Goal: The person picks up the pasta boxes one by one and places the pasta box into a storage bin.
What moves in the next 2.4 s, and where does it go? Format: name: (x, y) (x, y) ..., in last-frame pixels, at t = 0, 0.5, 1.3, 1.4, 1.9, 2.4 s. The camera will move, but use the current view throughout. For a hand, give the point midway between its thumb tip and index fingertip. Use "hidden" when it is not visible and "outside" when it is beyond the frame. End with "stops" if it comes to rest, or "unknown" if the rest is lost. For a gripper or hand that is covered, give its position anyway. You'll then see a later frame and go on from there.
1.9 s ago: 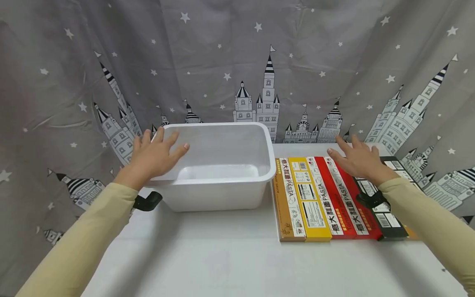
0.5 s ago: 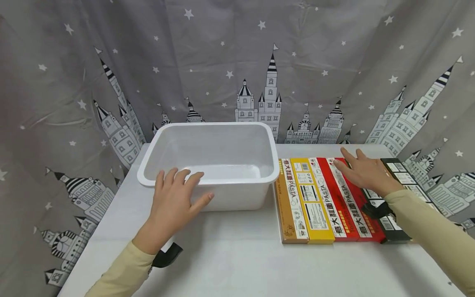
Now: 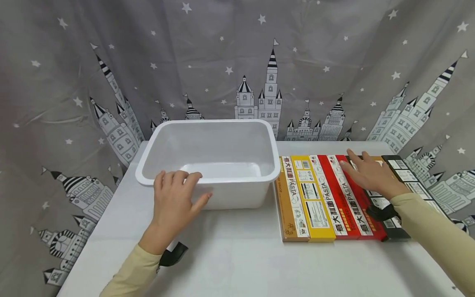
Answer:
right hand: (336, 157) (342, 160) (383, 174) (392, 179) (411, 195) (411, 196)

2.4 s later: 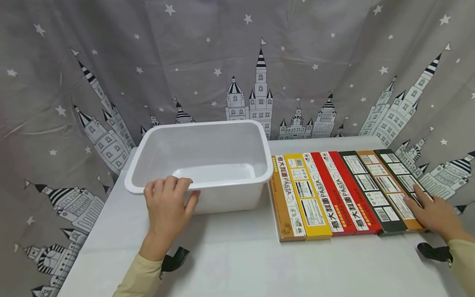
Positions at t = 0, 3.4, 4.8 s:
black pasta box: (408, 182) (408, 161) (253, 125)
right hand: (403, 189) (414, 174) (265, 131)

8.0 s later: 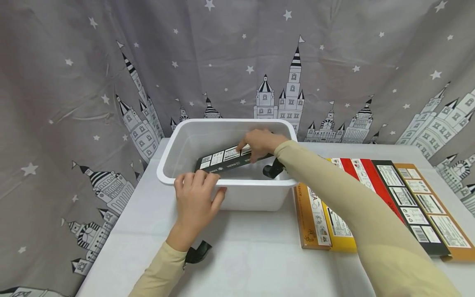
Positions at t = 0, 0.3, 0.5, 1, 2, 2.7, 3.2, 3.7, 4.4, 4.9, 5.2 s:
black pasta box: (237, 158) (239, 170) stops
orange-brown pasta box: (431, 206) (431, 206) (431, 206) (431, 206) (431, 206) (431, 206) (431, 206) (437, 207) (440, 213) (445, 220) (447, 226)
right hand: (236, 157) (239, 149) (239, 149) (242, 142) (331, 139) (396, 178) (416, 200) (420, 207) (426, 213) (434, 221) (437, 228)

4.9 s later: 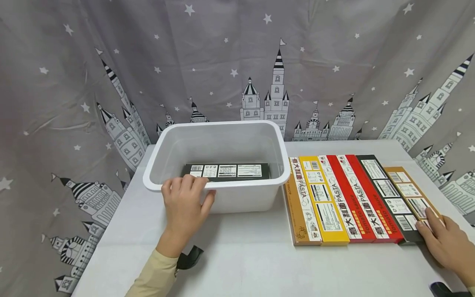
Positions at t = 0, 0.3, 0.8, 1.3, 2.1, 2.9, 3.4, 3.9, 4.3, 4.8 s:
orange-brown pasta box: (422, 209) (424, 214) (430, 220) (434, 226) (433, 224) (440, 204) (411, 163) (360, 133) (313, 124) (264, 134)
right hand: (415, 211) (418, 217) (424, 228) (428, 240) (431, 240) (436, 215) (413, 176) (366, 147) (321, 139) (269, 142)

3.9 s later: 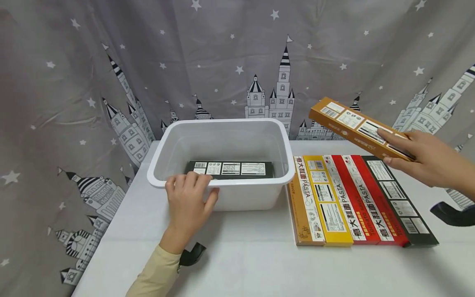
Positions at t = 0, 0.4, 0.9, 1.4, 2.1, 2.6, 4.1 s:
orange-brown pasta box: (367, 134) (320, 124) (269, 134) (232, 154) (222, 163) (224, 170) (226, 176)
right hand: (373, 148) (327, 138) (274, 140) (236, 159) (217, 169) (215, 175) (219, 174)

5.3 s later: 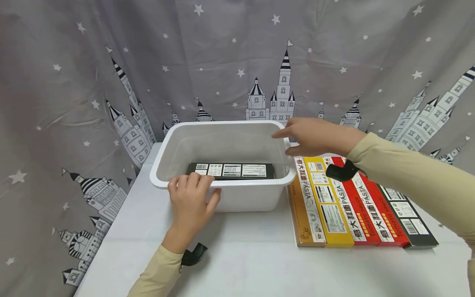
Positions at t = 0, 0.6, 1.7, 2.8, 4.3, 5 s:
black pasta box: (396, 197) (396, 197) (395, 197) (396, 197) (406, 213) (413, 223)
right hand: (272, 147) (354, 158) (387, 197) (384, 200) (399, 225) (405, 245)

